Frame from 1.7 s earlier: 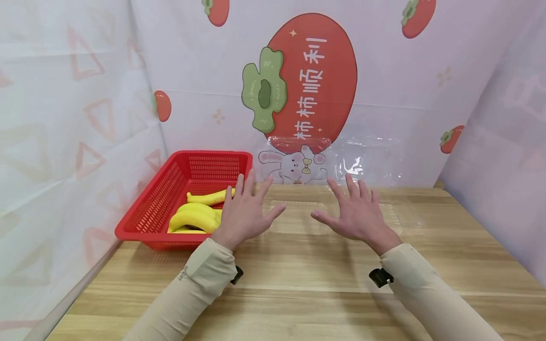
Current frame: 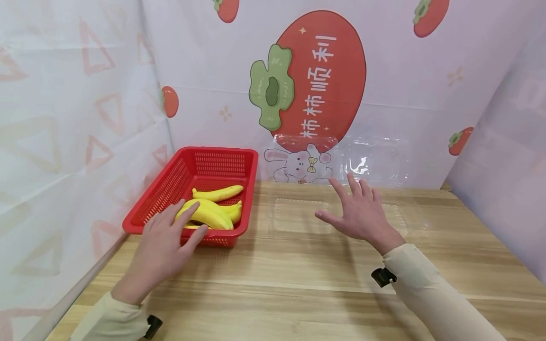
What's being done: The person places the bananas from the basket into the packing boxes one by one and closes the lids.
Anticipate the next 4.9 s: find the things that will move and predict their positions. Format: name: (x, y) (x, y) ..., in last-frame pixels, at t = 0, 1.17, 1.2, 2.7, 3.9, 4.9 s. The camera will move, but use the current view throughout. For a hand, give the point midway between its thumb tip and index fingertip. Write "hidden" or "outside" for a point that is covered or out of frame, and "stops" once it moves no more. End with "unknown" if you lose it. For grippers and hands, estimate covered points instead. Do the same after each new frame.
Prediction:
left hand: (202, 219) (168, 229) stops
right hand: (325, 196) (324, 195) (324, 195) (268, 181) (217, 192) (207, 192)

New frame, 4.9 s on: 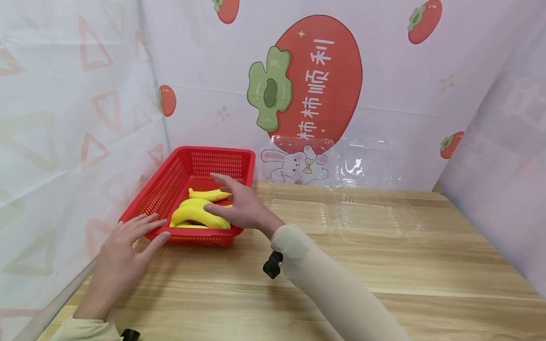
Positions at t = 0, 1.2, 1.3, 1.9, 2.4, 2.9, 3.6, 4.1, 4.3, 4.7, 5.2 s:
yellow banana with curved stem: (200, 214) (200, 214) (200, 214) (198, 213) (197, 213) (196, 213) (195, 208) (196, 206) (198, 202) (201, 192) (204, 188)
right hand: (205, 191) (203, 201) (203, 203) (209, 221) (210, 224) (207, 216) (210, 215) (209, 206) (208, 201) (212, 194) (218, 192)

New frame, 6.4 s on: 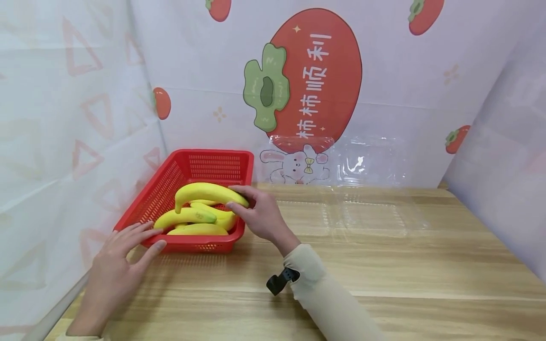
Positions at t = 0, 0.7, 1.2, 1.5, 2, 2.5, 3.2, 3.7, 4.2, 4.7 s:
yellow banana with curved stem: (211, 191) (249, 180) (290, 177) (306, 171) (313, 168) (317, 167) (308, 180) (303, 191) (303, 196) (302, 199)
right hand: (226, 197) (265, 186) (305, 184) (322, 179) (329, 176) (333, 175) (322, 188) (315, 195) (312, 199) (312, 203)

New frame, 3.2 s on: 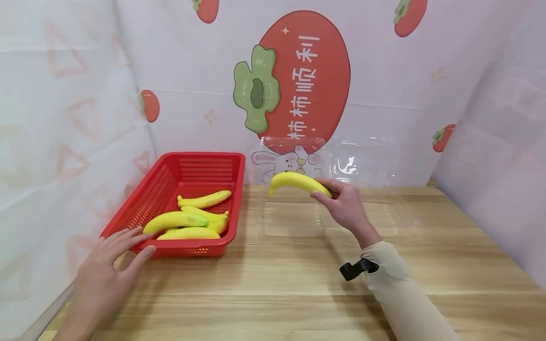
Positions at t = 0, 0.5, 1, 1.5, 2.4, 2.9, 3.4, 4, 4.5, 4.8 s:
yellow banana with curved stem: (299, 181) (295, 191) (295, 196) (294, 200) (296, 200) (293, 204) (290, 208) stops
right hand: (314, 188) (306, 196) (304, 200) (303, 203) (306, 206) (305, 210) (307, 210) (305, 198) stops

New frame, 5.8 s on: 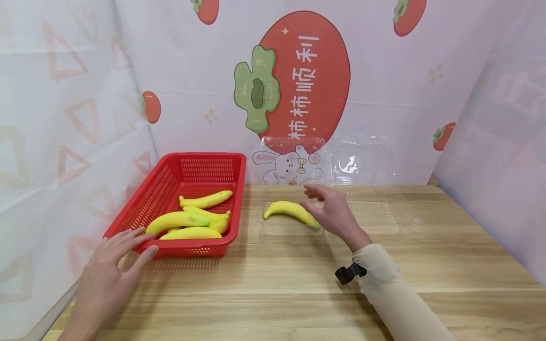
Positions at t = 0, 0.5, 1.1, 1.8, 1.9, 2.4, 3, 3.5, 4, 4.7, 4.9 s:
right hand: (302, 195) (294, 193) (282, 191) (259, 192) (256, 192) (242, 193) (220, 197) (202, 200) (195, 202) (194, 215) (194, 218)

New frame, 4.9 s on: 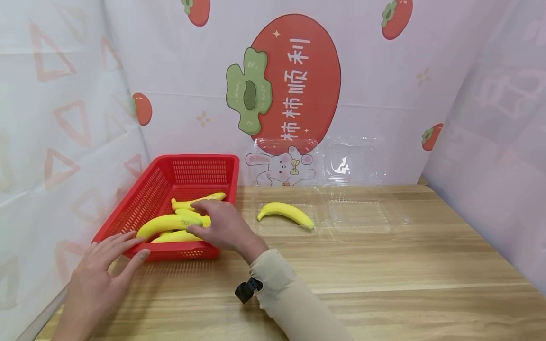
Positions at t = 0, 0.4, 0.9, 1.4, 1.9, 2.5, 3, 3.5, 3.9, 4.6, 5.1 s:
plain yellow banana: (182, 237) (182, 237) (182, 237) (178, 237) (177, 236) (179, 236) (179, 230) (178, 219) (182, 207) (191, 197) (194, 195)
right hand: (187, 220) (188, 224) (186, 228) (190, 238) (191, 238) (194, 237) (187, 234) (180, 222) (182, 211) (194, 198) (198, 198)

